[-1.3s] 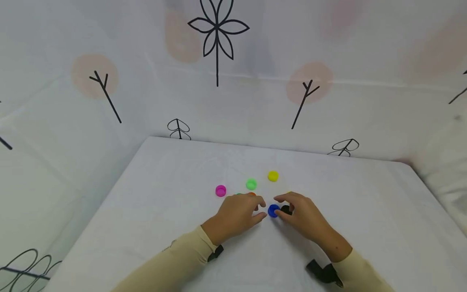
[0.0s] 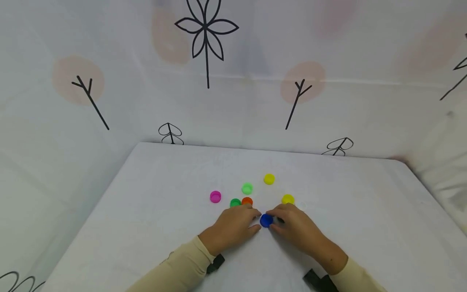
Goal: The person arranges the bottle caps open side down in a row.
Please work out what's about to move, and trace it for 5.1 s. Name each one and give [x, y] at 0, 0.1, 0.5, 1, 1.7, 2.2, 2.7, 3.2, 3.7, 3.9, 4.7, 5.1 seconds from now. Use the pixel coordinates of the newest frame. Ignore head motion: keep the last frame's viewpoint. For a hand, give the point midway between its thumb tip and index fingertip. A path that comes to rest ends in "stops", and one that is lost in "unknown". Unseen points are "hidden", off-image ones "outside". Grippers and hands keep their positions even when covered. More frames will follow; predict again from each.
blue bottle cap: [266, 221] [266, 222] [265, 224] [264, 225] [265, 221] [262, 222] [259, 223] [258, 221] [257, 223] [257, 223] [254, 225] [248, 225]
left hand: [267, 223] [268, 224] [268, 226] [268, 227] [270, 223] [267, 222] [264, 224] [262, 224] [260, 227] [260, 227] [261, 230] [256, 230]
right hand: [276, 222] [275, 224] [273, 228] [273, 228] [273, 223] [268, 225] [265, 227] [265, 223] [264, 226] [264, 226] [262, 228] [256, 228]

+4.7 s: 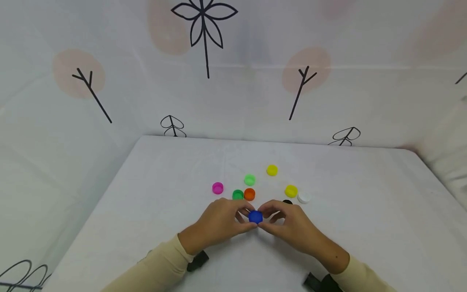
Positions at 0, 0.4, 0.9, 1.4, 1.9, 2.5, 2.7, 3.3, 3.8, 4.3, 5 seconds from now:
blue bottle cap: [255, 217] [249, 217] [230, 216] [223, 217] stops
left hand: [262, 223] [257, 223] [237, 221] [229, 221] [229, 222] [229, 222] [229, 222] [227, 208] [220, 188] stops
right hand: [263, 220] [256, 221] [239, 220] [233, 220] [233, 221] [233, 220] [233, 221] [237, 211] [227, 190] [225, 191] [222, 195]

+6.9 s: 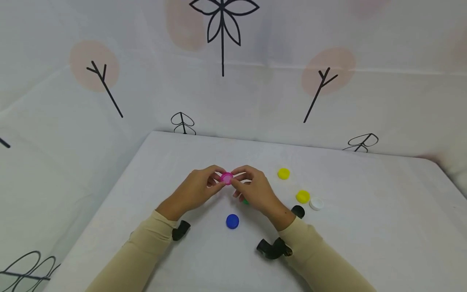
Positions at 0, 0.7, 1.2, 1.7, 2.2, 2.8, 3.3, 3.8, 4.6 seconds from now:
magenta bottle cap: [227, 178] [227, 177] [228, 177] [229, 176] [228, 175] [238, 184] [247, 202] [248, 215] [248, 222]
left hand: [232, 180] [231, 176] [233, 180] [232, 181] [233, 179] [243, 188] [252, 207] [252, 219] [252, 225]
right hand: [236, 178] [236, 179] [235, 177] [235, 177] [234, 176] [244, 186] [253, 205] [255, 218] [255, 225]

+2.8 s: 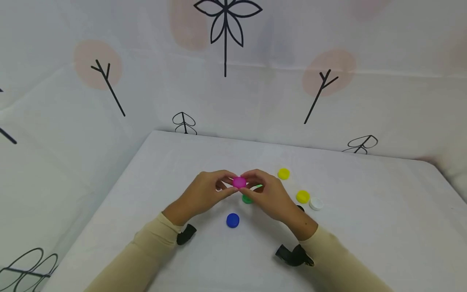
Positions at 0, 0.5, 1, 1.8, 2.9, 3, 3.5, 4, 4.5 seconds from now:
magenta bottle cap: [239, 182] [248, 201] [248, 214] [248, 221] stops
left hand: [244, 187] [252, 205] [252, 218] [252, 224] [250, 217] [248, 208] [250, 197] stops
right hand: [245, 185] [254, 203] [255, 216] [255, 224] [257, 220] [259, 214] [255, 194] [255, 198] [255, 200]

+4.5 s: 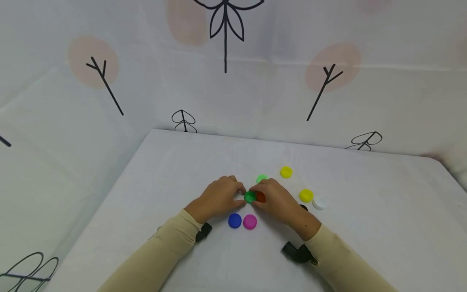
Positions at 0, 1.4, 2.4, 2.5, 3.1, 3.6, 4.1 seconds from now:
dark green bottle cap: [250, 196] [252, 187] [253, 184] [253, 184] [253, 180] [262, 189] [267, 208]
left hand: [252, 200] [256, 186] [260, 187] [260, 188] [259, 184] [268, 193] [273, 211]
right hand: [257, 200] [258, 191] [260, 186] [260, 186] [261, 183] [269, 192] [275, 211]

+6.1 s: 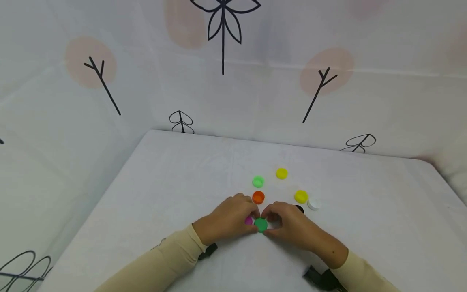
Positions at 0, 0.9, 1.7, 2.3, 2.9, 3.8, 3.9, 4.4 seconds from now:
orange bottle cap: [258, 197] [258, 197] [259, 197] [258, 197] [260, 189] [261, 188] [260, 187] [263, 183]
left hand: [265, 227] [261, 203] [259, 200] [260, 199] [263, 189] [267, 188] stops
right hand: [269, 227] [272, 206] [266, 201] [265, 202] [265, 193] [269, 189] stops

